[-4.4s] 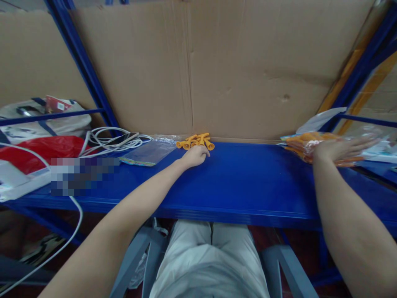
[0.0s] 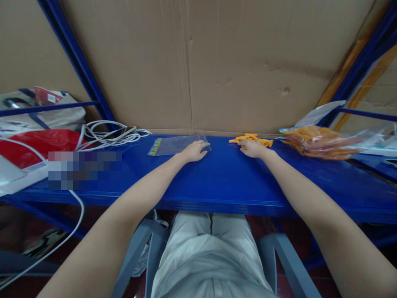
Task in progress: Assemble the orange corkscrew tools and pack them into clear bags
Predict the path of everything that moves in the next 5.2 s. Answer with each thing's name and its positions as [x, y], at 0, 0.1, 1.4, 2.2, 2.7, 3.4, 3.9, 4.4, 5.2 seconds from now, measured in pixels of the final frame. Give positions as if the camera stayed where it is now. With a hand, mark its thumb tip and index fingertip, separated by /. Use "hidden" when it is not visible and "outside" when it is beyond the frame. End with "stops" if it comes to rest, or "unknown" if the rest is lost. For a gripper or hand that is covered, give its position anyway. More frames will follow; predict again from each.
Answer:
clear plastic bag with printed header: [177, 145] [177, 145] [175, 143] [184, 142] [188, 142] [190, 142] [190, 142] [199, 147] [202, 146]
orange corkscrew: hidden hidden [233, 146] [222, 147] [219, 148] [218, 147] [219, 146] [210, 151] [212, 150]
left hand: [206, 150]/[209, 145] [206, 151]/[213, 149] [194, 149]/[194, 149] [201, 149]/[202, 151] [207, 150]/[207, 152] [205, 153]/[202, 155] [209, 149]/[209, 151] [191, 136]/[188, 136] [184, 148]/[181, 144]
right hand: [241, 148]/[236, 145] [240, 148]/[235, 145] [239, 150]/[238, 148] [229, 150]/[226, 146] [221, 151]/[217, 148] [222, 150]/[219, 146] [219, 149]/[214, 145] [216, 155]/[212, 152] [217, 153]/[216, 154]

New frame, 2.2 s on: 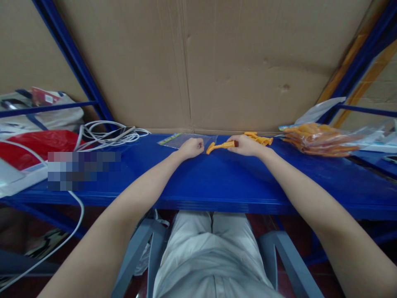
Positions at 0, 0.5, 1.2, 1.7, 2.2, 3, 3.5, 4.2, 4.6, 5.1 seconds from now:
clear plastic bag with printed header: [183, 141] [188, 141] [190, 141] [190, 142] [198, 146] [201, 145] [210, 142] [217, 149] stops
orange corkscrew: [221, 146] [219, 147] [218, 146] [218, 144] [210, 150] [212, 148] [218, 141] [213, 148] [208, 146] [207, 148]
left hand: [201, 148]/[202, 150] [206, 149]/[206, 151] [205, 152]/[202, 154] [208, 148]/[208, 150] [191, 135]/[187, 136] [184, 147]/[180, 143] [190, 141]/[190, 140] [199, 148]/[202, 143] [194, 145]/[198, 140] [198, 144]/[198, 142]
right hand: [229, 148]/[225, 145] [220, 150]/[217, 147] [222, 149]/[219, 145] [218, 148]/[214, 143] [216, 153]/[212, 151] [217, 152]/[215, 153] [222, 145]/[221, 146] [215, 151]/[212, 151] [218, 150]/[214, 145] [216, 155]/[212, 149]

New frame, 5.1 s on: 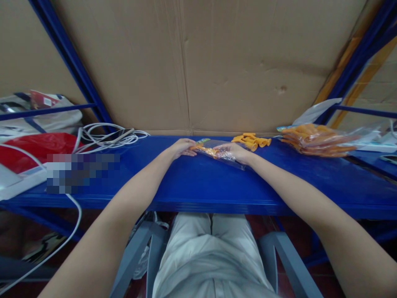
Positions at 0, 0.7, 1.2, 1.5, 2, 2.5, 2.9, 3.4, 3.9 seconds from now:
clear plastic bag with printed header: [217, 151] [214, 152] [216, 152] [211, 148] [208, 147] [208, 147] [208, 147] [211, 150] [216, 153]
orange corkscrew: [205, 150] [204, 152] [208, 153] [198, 150] [195, 149] [195, 149] [195, 150] [200, 153] [204, 156]
orange corkscrew: hidden hidden hidden hidden hidden [244, 132] [224, 146] [221, 148] [213, 148]
left hand: [197, 145]/[197, 143] [191, 137]/[192, 133] [208, 148]/[211, 151] [196, 144]/[197, 150] [193, 144]/[194, 149] [193, 143]/[192, 148] [193, 143]/[193, 147] [198, 146]/[194, 151] [198, 148]/[199, 151]
right hand: [215, 157]/[211, 150] [217, 154]/[216, 152] [216, 151]/[215, 149] [231, 140]/[226, 140] [244, 145]/[245, 145] [247, 122]/[253, 126] [227, 144]/[228, 144] [225, 150]/[226, 151] [221, 154]/[215, 148]

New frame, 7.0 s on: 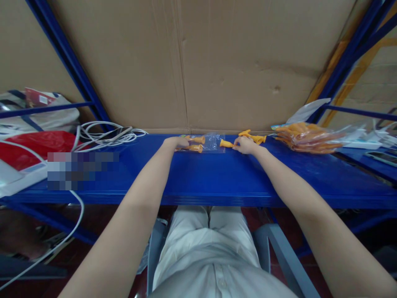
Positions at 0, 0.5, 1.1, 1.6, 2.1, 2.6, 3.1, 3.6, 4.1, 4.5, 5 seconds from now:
orange corkscrew: hidden hidden [201, 153] [207, 154] stops
orange corkscrew: hidden hidden [200, 143] [208, 143] [208, 144] [205, 144] [208, 146] [208, 146] [208, 145] [209, 146] [210, 143]
orange corkscrew: [229, 145] [231, 146] [219, 145] [227, 138] [225, 141] [219, 145] [216, 143] stops
right hand: [234, 147]/[232, 147] [239, 149]/[237, 148] [227, 147]/[226, 146] [234, 143]/[232, 142] [232, 144]/[230, 143] [226, 147]/[222, 145] [221, 152]/[219, 140] [225, 147]/[224, 146] [221, 148]/[221, 148] [221, 153]/[215, 150] [222, 153]/[215, 147]

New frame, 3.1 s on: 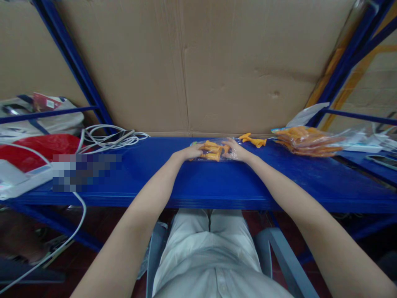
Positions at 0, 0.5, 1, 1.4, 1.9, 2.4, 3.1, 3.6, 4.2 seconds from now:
clear plastic bag with printed header: [216, 151] [216, 150] [215, 150] [214, 151] [214, 150] [215, 150] [214, 150] [213, 150] [208, 148]
orange corkscrew: [210, 156] [209, 156] [208, 155] [209, 156] [210, 156] [210, 156] [210, 155] [210, 156] [203, 153]
orange corkscrew: [216, 146] [215, 144] [214, 145] [214, 146] [214, 145] [214, 146] [214, 146] [215, 146] [208, 145]
right hand: [221, 154]/[220, 143] [226, 150]/[225, 149] [221, 151]/[222, 151] [221, 156]/[215, 153] [223, 156]/[216, 150] [224, 151]/[223, 148] [222, 153]/[218, 150] [223, 156]/[215, 153] [244, 140]/[240, 136]

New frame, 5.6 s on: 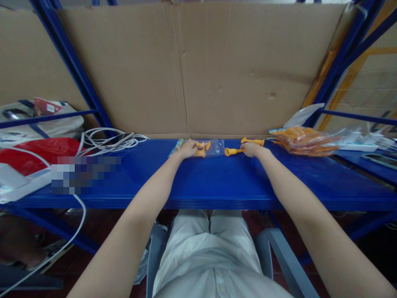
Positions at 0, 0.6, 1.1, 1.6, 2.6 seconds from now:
clear plastic bag with printed header: [202, 148] [202, 148] [205, 148] [208, 151] [210, 151]
orange corkscrew: [235, 151] [234, 145] [227, 148] [221, 149] [212, 151]
left hand: [195, 148]/[197, 150] [196, 149]/[199, 148] [197, 148]/[200, 150] [203, 150]/[207, 150] [194, 143]/[192, 142]
right hand: [243, 151]/[237, 149] [242, 149]/[242, 148] [237, 149]/[234, 147] [232, 150]/[228, 147] [224, 151]/[219, 151]

